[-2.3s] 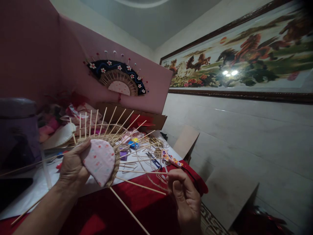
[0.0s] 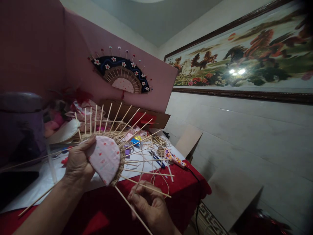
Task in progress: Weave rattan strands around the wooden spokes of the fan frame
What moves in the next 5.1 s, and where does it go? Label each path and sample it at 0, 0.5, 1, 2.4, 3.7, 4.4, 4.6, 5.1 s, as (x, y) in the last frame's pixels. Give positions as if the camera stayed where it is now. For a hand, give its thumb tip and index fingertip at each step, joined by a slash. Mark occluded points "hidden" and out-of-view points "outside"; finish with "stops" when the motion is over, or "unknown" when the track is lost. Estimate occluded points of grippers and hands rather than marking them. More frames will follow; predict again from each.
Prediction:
right hand: (135, 195)/(136, 199) (133, 193)/(128, 194) (131, 195)/(129, 195) (134, 194)/(132, 191) (133, 193)/(130, 193) (133, 193)/(130, 194) (133, 193)/(129, 193) (134, 194)/(132, 190)

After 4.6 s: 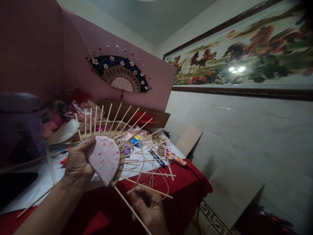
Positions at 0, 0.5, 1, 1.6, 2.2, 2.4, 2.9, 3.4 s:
right hand: (133, 193)/(129, 193) (134, 194)/(132, 190) (141, 193)/(138, 190) (129, 208)/(124, 201) (132, 206)/(130, 189) (138, 209)/(142, 187) (129, 207)/(128, 188) (176, 172)/(173, 167)

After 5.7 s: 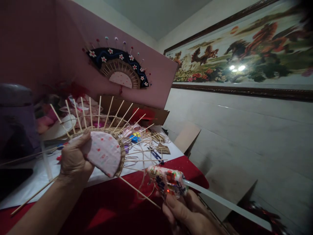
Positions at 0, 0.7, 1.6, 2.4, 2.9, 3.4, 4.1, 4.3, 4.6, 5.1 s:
floral patterned hot glue gun: (167, 179) (157, 179) (155, 179) (157, 179) (160, 178) (161, 179) (162, 178) (164, 177) (164, 177) (161, 176)
right hand: (166, 192)/(163, 200) (154, 188)/(154, 206) (152, 186)/(154, 209) (156, 185)/(154, 203) (158, 184)/(155, 202) (158, 185)/(156, 207) (160, 184)/(156, 202) (161, 183)/(156, 202) (163, 183)/(157, 200) (160, 181)/(154, 201)

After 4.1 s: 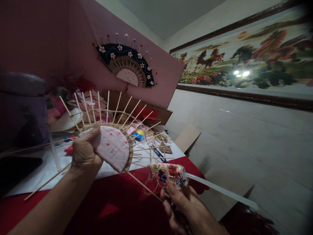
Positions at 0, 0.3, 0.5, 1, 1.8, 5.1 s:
thin rattan weaving strand: (148, 176) (149, 176) (149, 176) (149, 176) (150, 169) (147, 166)
floral patterned hot glue gun: (170, 175) (172, 174) (173, 174) (170, 172) (189, 138) (180, 156)
right hand: (169, 179)/(162, 197) (170, 179)/(162, 197) (172, 179)/(164, 195) (169, 177)/(161, 196) (184, 143)/(183, 139) (148, 178)/(147, 176)

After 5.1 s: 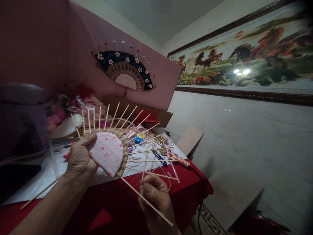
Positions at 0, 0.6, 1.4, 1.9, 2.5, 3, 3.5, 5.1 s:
right hand: (145, 183)/(144, 181) (140, 186)/(141, 182) stops

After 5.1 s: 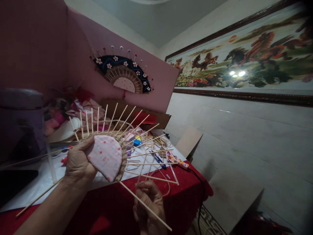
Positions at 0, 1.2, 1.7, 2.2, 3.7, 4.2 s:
thin rattan weaving strand: (140, 175) (142, 181) (141, 184) hidden (139, 179) (139, 178)
right hand: (139, 190)/(139, 188) (147, 197)/(145, 192) (155, 206)/(154, 200) outside/(128, 208) (137, 207)/(139, 196) (138, 209)/(139, 201)

